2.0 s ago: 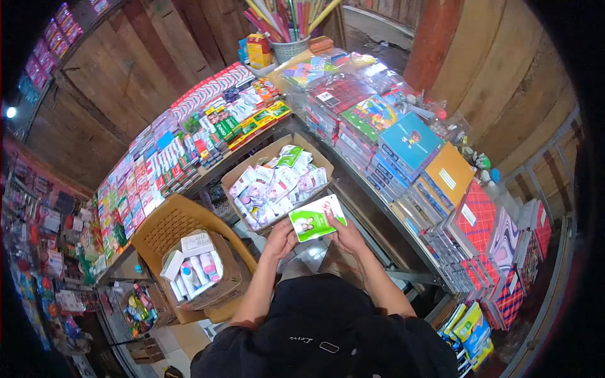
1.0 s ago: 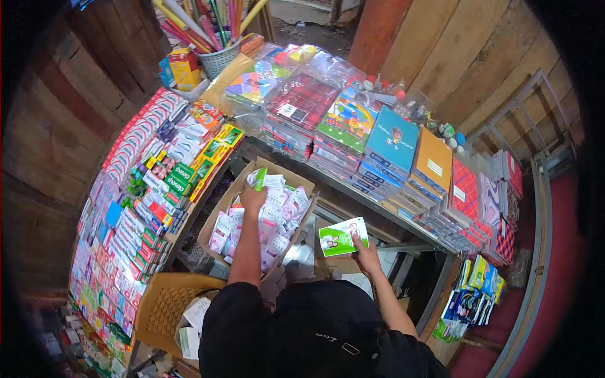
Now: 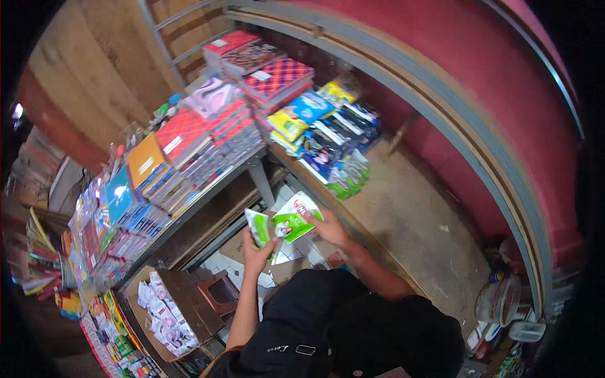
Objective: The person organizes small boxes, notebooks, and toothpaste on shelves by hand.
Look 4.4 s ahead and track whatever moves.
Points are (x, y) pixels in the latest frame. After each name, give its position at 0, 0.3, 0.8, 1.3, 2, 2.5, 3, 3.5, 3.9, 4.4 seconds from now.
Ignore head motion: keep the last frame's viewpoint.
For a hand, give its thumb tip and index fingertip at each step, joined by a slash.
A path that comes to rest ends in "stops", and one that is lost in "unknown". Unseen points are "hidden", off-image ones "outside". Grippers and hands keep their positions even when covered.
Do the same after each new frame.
green and white soap pouch: (297, 216) (375, 194) (376, 165) (359, 165) (365, 161) stops
green and white soap pouch: (258, 228) (354, 193) (352, 191) (331, 203) (383, 184) (399, 171) (398, 174) (406, 167) (378, 155) (370, 156)
left hand: (274, 239)/(259, 228) (362, 211)/(345, 189) (363, 206)/(343, 189) (346, 215)/(321, 201) (383, 201)/(368, 181) (381, 205)/(371, 183) (390, 191)/(395, 188) (389, 196)/(386, 192) (352, 216)/(351, 213) (303, 250)/(301, 247)
right hand: (306, 214)/(303, 221) (389, 192)/(382, 195) (388, 162)/(387, 162) (373, 160)/(372, 158) (380, 200)/(374, 197) (399, 179)/(395, 180) (411, 182)/(404, 177) (407, 176)/(403, 180) (382, 165)/(384, 168) (377, 177)/(375, 167)

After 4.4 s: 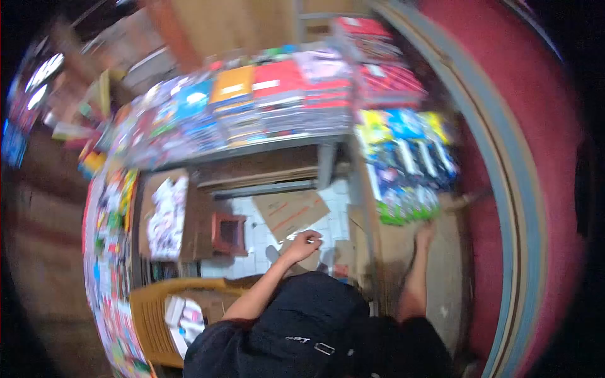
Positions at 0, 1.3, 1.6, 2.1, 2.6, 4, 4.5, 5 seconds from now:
white and pink refill pouch: hidden (150, 211) (147, 206) (155, 187) (228, 187) (399, 241) (393, 237) (395, 235)
white and pink refill pouch: hidden (146, 223) (146, 223) (153, 221) (226, 197) (316, 246) (313, 245) (322, 246)
left hand: (320, 242)/(320, 238) (166, 225)/(166, 227) (170, 223)/(170, 224) (161, 226)/(150, 229) (224, 210)/(233, 194) (315, 255)/(317, 245) (314, 257)/(315, 244) (323, 261)/(323, 243)
right hand: (424, 224)/(428, 214) (190, 218)/(198, 224) (175, 203)/(178, 203) (193, 185)/(192, 186) (254, 193)/(257, 188) (394, 239)/(396, 238) (388, 238)/(391, 237) (384, 243)/(389, 236)

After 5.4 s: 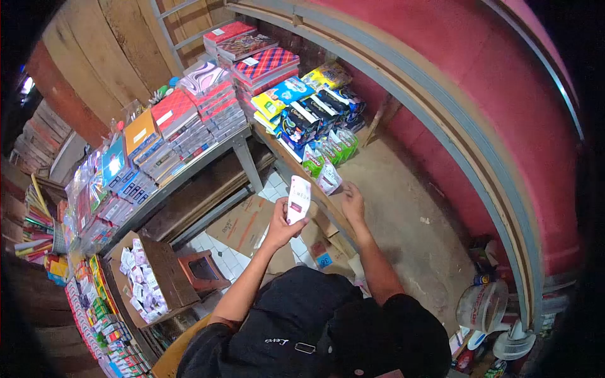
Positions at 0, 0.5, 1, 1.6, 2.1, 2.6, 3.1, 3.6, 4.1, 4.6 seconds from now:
white and pink refill pouch: (299, 199) (341, 191) (361, 184) (338, 175) stops
left hand: (306, 221)/(295, 203) (338, 213)/(329, 186) (335, 190)/(335, 166) (329, 181)/(331, 165) (324, 182)/(325, 160) (295, 217)/(291, 199) (262, 253)/(254, 241) (243, 266)/(235, 256) (155, 285)/(154, 285) (140, 261)/(143, 265)
right hand: (343, 191)/(348, 184) (349, 196)/(340, 193) (368, 187)/(368, 190) (344, 177)/(342, 176) (339, 184)/(338, 180) (338, 190)/(339, 191) (341, 200)/(344, 190) (300, 225)/(301, 217) (207, 257)/(205, 254) (170, 257)/(169, 255)

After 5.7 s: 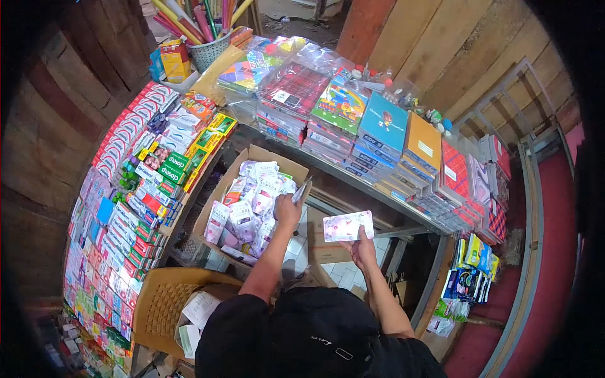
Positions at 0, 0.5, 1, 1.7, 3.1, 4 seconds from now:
white and pink refill pouch: (348, 227) (370, 241) (429, 271) (447, 355) (445, 329) (447, 327)
white and pink refill pouch: (300, 193) (299, 185) (394, 268) (420, 329) (420, 331) (443, 355)
left hand: (298, 201)/(293, 200) (281, 197)/(281, 197) (392, 257)/(397, 257) (425, 325)/(425, 328) (422, 327)/(422, 328) (429, 343)/(428, 342)
right hand: (362, 226)/(354, 222) (387, 241)/(379, 236) (436, 276)/(429, 267) (443, 360)/(444, 355) (443, 334)/(445, 329) (441, 360)/(439, 355)

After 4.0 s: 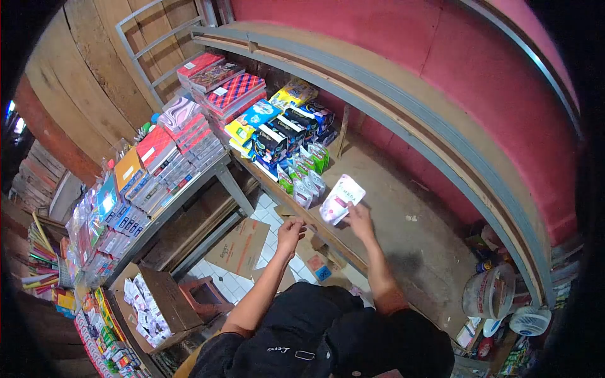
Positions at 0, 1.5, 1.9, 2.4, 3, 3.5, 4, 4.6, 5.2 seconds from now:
white and pink refill pouch: (341, 199) (322, 173) stops
white and pink refill pouch: hidden hidden hidden hidden hidden hidden hidden (134, 308) (127, 283)
left hand: (301, 221)/(303, 221) (311, 224)/(309, 215) (267, 254)/(265, 249) (251, 270)/(250, 266) (251, 267)/(250, 264) (238, 273)/(236, 271) (172, 298)/(171, 299) (138, 302)/(131, 306) (132, 284)/(117, 286)
right hand: (349, 203)/(343, 204) (328, 193)/(333, 185) (322, 198)/(324, 193) (322, 196)/(323, 193) (328, 189)/(330, 186) (317, 212)/(324, 217) (216, 277)/(217, 270) (166, 286)/(166, 279) (133, 283)/(137, 281)

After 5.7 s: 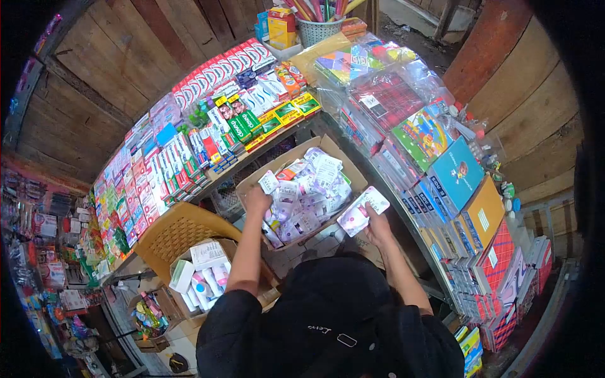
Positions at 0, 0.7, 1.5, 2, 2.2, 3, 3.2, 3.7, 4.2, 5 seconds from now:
white and pink refill pouch: (363, 211) (362, 239) (392, 352) outside outside outside outside outside outside outside
white and pink refill pouch: (267, 184) (275, 178) (377, 333) outside outside outside outside outside outside outside
left hand: (270, 196)/(260, 184) (274, 188)/(277, 182) (380, 352)/(389, 345) outside outside outside outside outside outside outside
right hand: (369, 203)/(362, 203) (367, 237)/(364, 232) (404, 358)/(402, 345) outside outside outside outside outside outside outside

